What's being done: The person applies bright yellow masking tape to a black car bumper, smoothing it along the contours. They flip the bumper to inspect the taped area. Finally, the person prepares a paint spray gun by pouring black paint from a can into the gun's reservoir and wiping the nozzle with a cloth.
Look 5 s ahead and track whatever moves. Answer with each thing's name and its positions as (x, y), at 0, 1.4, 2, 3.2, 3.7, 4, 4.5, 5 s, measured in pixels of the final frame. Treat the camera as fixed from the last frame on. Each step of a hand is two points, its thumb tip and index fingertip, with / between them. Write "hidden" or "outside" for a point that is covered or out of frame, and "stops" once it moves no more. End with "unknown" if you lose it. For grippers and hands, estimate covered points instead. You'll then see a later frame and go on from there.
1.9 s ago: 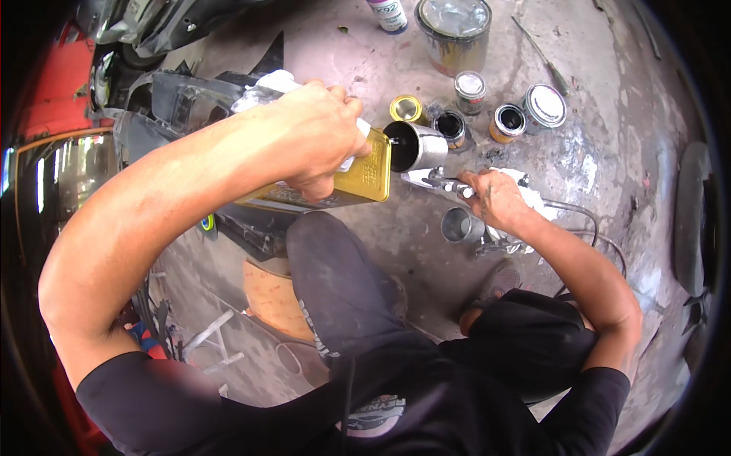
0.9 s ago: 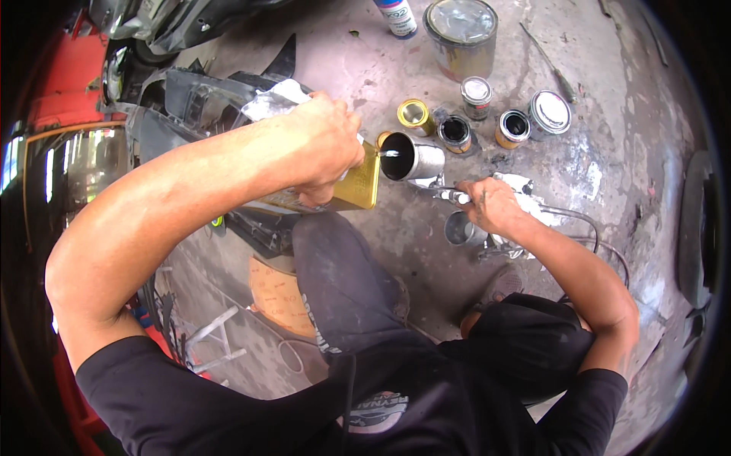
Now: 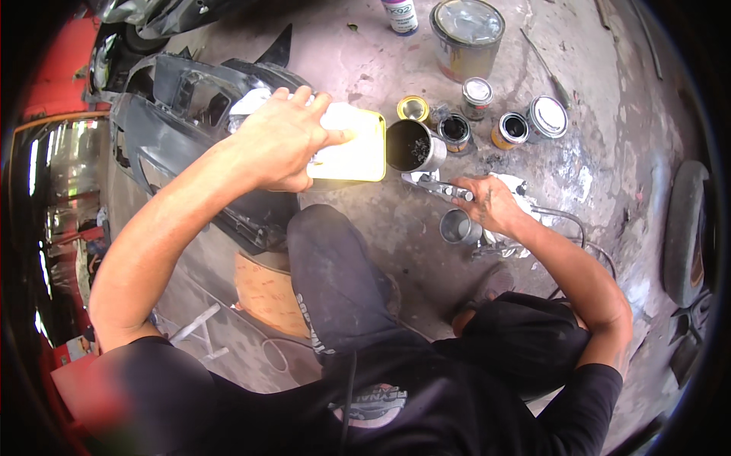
gold rectangular thinner can: (340, 146) (331, 92) stops
metal paint spray gun with cup: (425, 166) (555, 229) (551, 226) (525, 222) (533, 218) (534, 215) (539, 237) (542, 258)
round spray gun cup lid: hidden hidden (524, 185) (538, 188) (552, 197) (554, 192) hidden hidden
white wiping cloth: (251, 107) (298, 104) (298, 104) (298, 104) (298, 104) (295, 108) (536, 201) (564, 207)
left hand: (298, 172)/(338, 133) (498, 219)/(521, 214) (521, 211)/(531, 167) (529, 213)/(549, 182) (446, 136)/(446, 95) (293, 93)/(285, 77) (516, 225)/(537, 182) (559, 245)/(567, 212)
right hand: (459, 201)/(453, 184) (549, 266)/(556, 250) (545, 266)/(553, 251) (530, 262)/(534, 241) (533, 253)/(540, 238) (532, 252)/(538, 238) (515, 259)/(519, 244) (532, 258)/(537, 250)

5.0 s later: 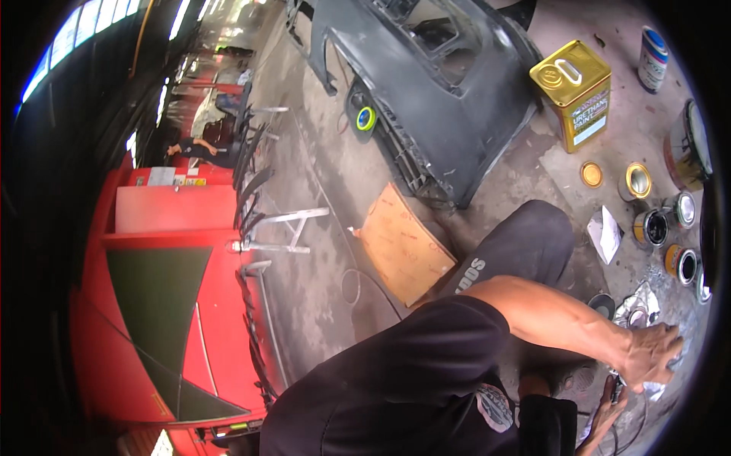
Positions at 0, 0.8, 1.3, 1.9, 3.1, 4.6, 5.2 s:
metal paint spray gun with cup: (618, 385) (629, 359) (630, 360) (645, 349) (639, 338) (625, 384) (617, 373)
white wiping cloth: (662, 365) (674, 358) (677, 354) (679, 344) (667, 324) (664, 385) (650, 373)
right hand: (613, 380)/(620, 375) (621, 380)/(631, 376) (620, 370)/(629, 366) (618, 373)/(633, 360) (607, 385)/(628, 361) (614, 387)/(631, 375) (592, 402)/(615, 380)

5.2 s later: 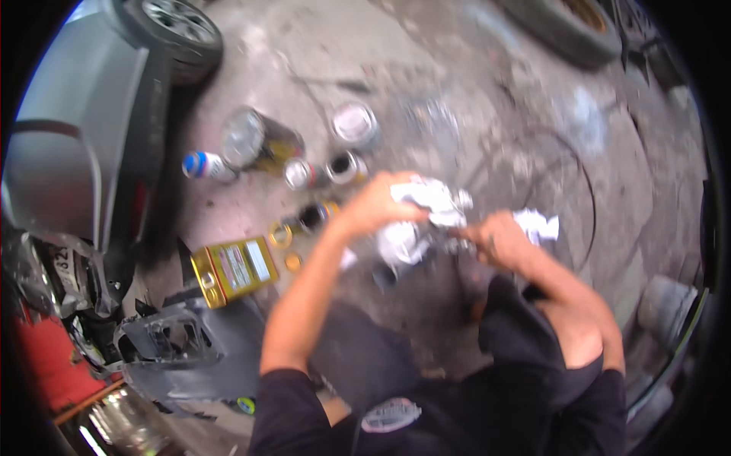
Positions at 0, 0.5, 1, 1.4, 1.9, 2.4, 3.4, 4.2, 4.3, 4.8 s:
metal paint spray gun with cup: (448, 231) (408, 254) (401, 265) (401, 257) (400, 250) (395, 257) (468, 191) (468, 183) (466, 145) (431, 182)
round spray gun cup lid: hidden (374, 270) (368, 278) (366, 278) (365, 270) (363, 285) (472, 145) (444, 123) (440, 116) (426, 127)
white wiping cloth: (427, 199) (382, 237) (383, 246) (392, 228) (393, 213) (379, 228) (409, 166) (384, 154) (412, 162) (373, 151)
left hand: (423, 215)/(427, 192) (416, 224)/(419, 220) (416, 237)/(418, 231) (393, 242)/(397, 217) (411, 221)/(412, 207) (416, 229)/(415, 219) (396, 167)/(425, 153) (403, 164)/(394, 145) (465, 173)/(423, 151) (402, 161)/(397, 141)
right hand: (481, 251)/(456, 230) (464, 257)/(446, 248) (465, 260)/(445, 247) (461, 253)/(453, 243) (460, 250)/(457, 245) (458, 256)/(439, 239) (477, 239)/(468, 213) (464, 227)/(466, 214) (464, 218)/(464, 210) (449, 231)/(449, 218)

